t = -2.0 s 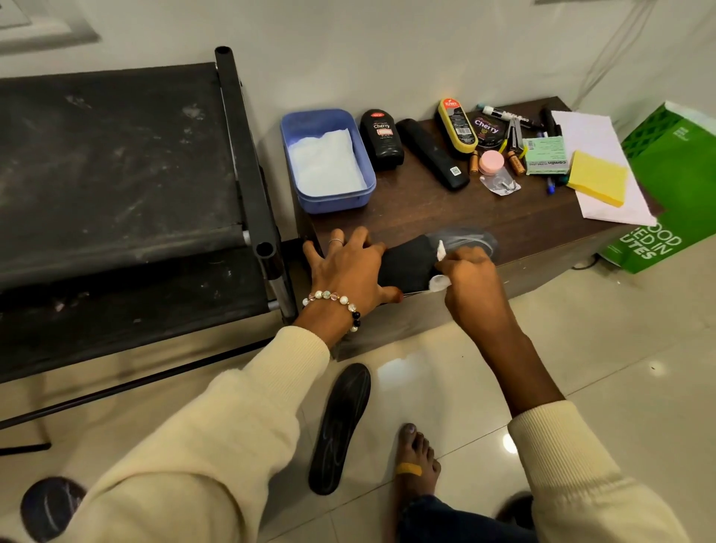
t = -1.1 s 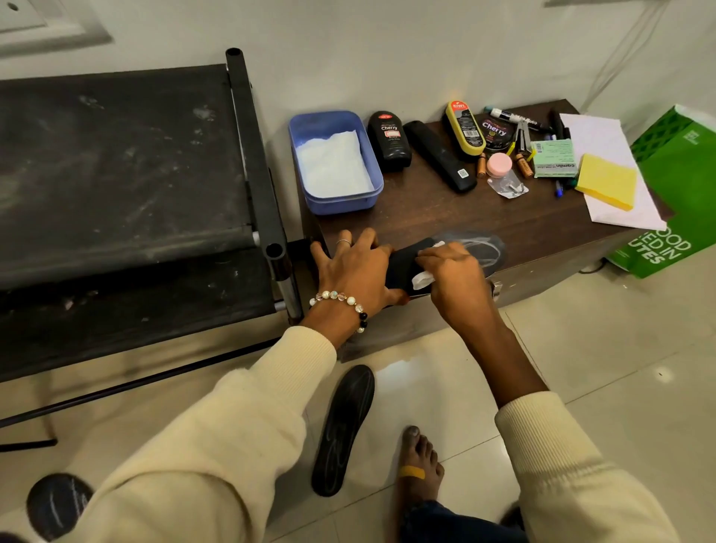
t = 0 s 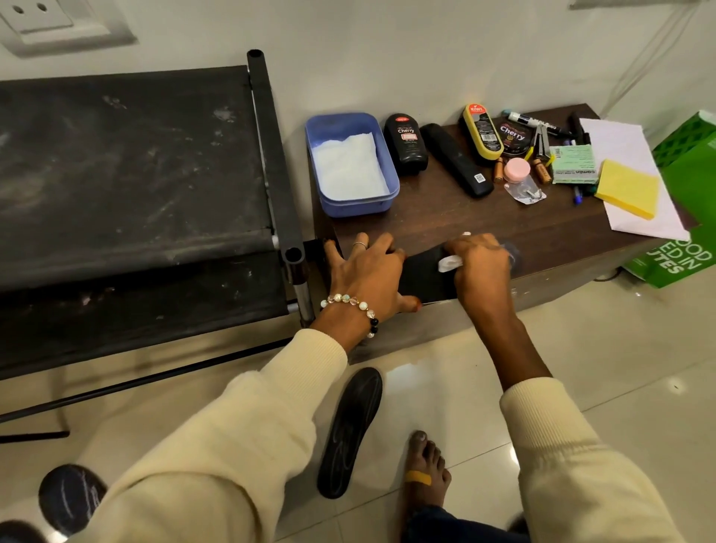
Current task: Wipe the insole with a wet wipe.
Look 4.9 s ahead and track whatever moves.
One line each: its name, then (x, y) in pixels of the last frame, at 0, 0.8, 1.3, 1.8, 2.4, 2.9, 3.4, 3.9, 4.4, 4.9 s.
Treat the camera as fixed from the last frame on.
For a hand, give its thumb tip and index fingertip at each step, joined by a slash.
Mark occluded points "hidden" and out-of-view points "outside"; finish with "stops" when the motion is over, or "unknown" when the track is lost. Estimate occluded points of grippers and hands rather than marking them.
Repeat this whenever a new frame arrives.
white wet wipe: (450, 262) (437, 271) (438, 287) (457, 295) (442, 276) (534, 262) (451, 301) (471, 291) (473, 272) (462, 264)
left hand: (421, 302)/(404, 257) (422, 300)/(405, 259) (428, 300)/(407, 255) (435, 301)/(416, 254) (432, 304)/(420, 254) (433, 302)/(417, 249) stops
right hand: (465, 266)/(449, 255) (445, 271)/(431, 259) (442, 279)/(427, 266) (470, 294)/(450, 279) (450, 274)/(429, 258) (515, 267)/(513, 253) (460, 309)/(439, 295) (483, 293)/(461, 277) (487, 275)/(467, 257) (473, 263)/(457, 241)

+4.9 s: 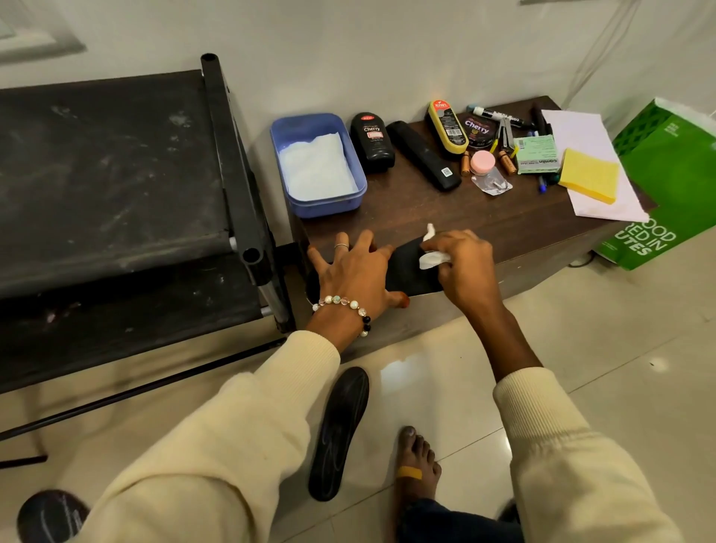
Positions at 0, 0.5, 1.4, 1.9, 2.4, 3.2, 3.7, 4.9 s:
white wet wipe: (433, 256) (429, 249) (481, 247) (482, 252) (488, 255) (476, 232) (430, 261) (458, 250)
right hand: (443, 255)/(426, 234) (439, 246)/(429, 227) (488, 256)/(489, 242) (489, 259)/(479, 242) (489, 260)/(496, 257) (480, 236)/(484, 240) (440, 263)/(415, 257) (466, 256)/(459, 246)

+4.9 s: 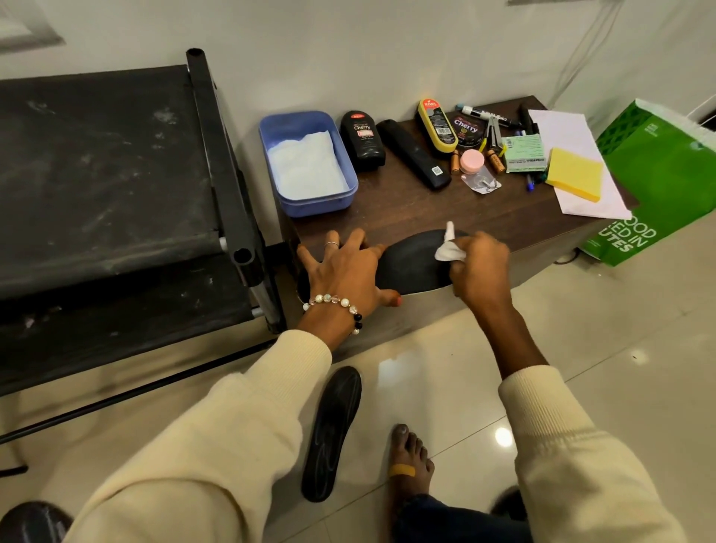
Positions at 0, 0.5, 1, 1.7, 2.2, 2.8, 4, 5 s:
black insole: (390, 268) (390, 266) (389, 267) (429, 336) (413, 450) (391, 432) (385, 438) (385, 438)
black insole with white streaks: (331, 432) (331, 432) (331, 432) (331, 432) (331, 432) (331, 432) (346, 422) (413, 259)
white wet wipe: (450, 249) (479, 257) (461, 271) (494, 404) (445, 477) (415, 471) (368, 463) (488, 313)
left hand: (403, 296)/(385, 243) (404, 295)/(385, 242) (397, 301)/(385, 242) (433, 407)/(384, 330) (375, 455)/(388, 432) (370, 451)/(375, 438) (334, 461)/(338, 434) (356, 282)/(360, 268)
right hand: (458, 254)/(451, 245) (484, 269)/(487, 254) (466, 278)/(462, 263) (492, 397)/(489, 386) (439, 474)/(435, 464) (404, 466)/(411, 468) (352, 455)/(361, 457) (468, 301)/(472, 289)

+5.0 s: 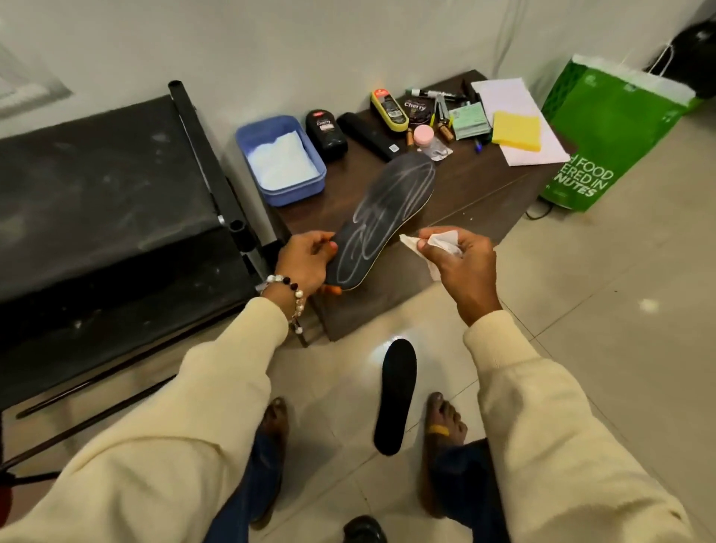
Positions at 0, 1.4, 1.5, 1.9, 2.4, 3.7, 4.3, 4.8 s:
white wet wipe: (437, 246) (368, 263) (365, 272) (367, 250) (366, 261) (362, 268) (355, 264) (346, 260)
left hand: (333, 244)/(336, 234) (348, 265)/(335, 238) (347, 263)/(334, 239) (348, 263)/(335, 241) (349, 266)/(336, 235) stops
right hand: (421, 240)/(423, 230) (372, 268)/(363, 260) (375, 273)/(358, 267) (364, 254)/(354, 238) (369, 271)/(357, 252) (361, 262)/(353, 258) (349, 253)/(344, 256) (338, 258)/(336, 254)

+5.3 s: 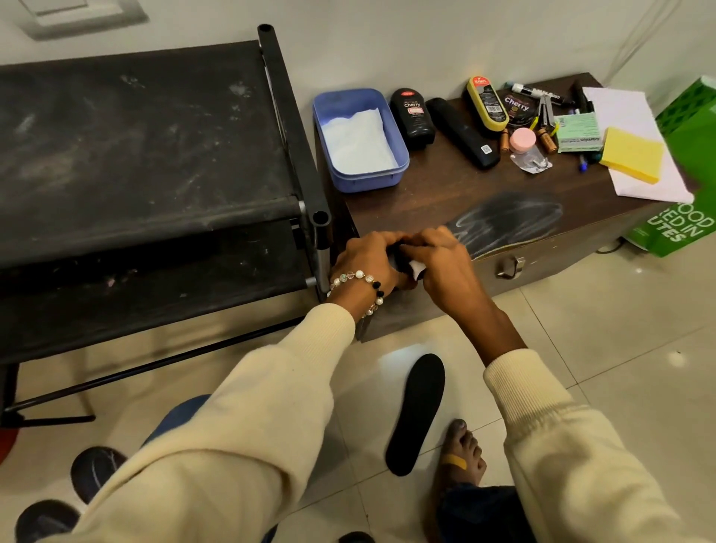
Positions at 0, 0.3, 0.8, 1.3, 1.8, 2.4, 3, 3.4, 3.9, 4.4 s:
black insole with white streaks: (475, 232) (491, 244) (483, 233) (472, 227) stops
white wet wipe: (417, 268) (422, 266) (423, 264) (417, 271) (439, 269) (435, 280) (449, 260) (447, 273) (458, 276) (431, 271)
left hand: (414, 278)/(408, 233) (423, 278)/(410, 232) (431, 272)/(415, 229) (420, 269)/(407, 231) (434, 275)/(409, 233) (432, 276)/(411, 236) (432, 275)/(409, 232) (433, 275)/(408, 231) (432, 276)/(407, 231) (427, 272)/(409, 230)
right hand: (416, 271)/(404, 256) (419, 263)/(400, 249) (416, 261)/(406, 237) (418, 282)/(407, 274) (435, 266)/(430, 266) (438, 277)/(423, 266) (444, 259)/(442, 238) (455, 264)/(433, 241) (465, 270)/(444, 262) (427, 266)/(419, 258)

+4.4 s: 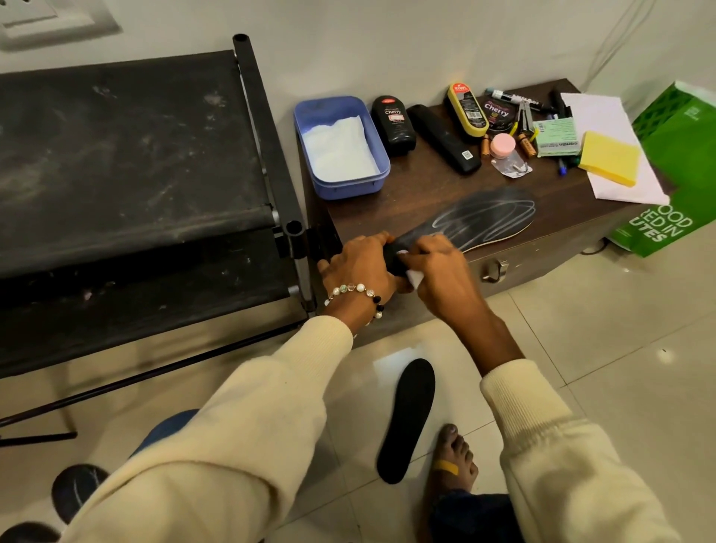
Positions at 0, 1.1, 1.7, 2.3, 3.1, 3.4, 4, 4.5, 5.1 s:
white wet wipe: (414, 277) (418, 259) (421, 257) (417, 264) (435, 265) (433, 273) (429, 287) (464, 275) (453, 257)
right hand: (409, 272)/(402, 264) (419, 254)/(407, 232) (419, 255)/(407, 232) (409, 258)/(401, 255) (441, 251)/(423, 236) (437, 258)/(419, 248) (439, 292)/(417, 273) (472, 269)/(453, 242) (447, 251)/(432, 232)

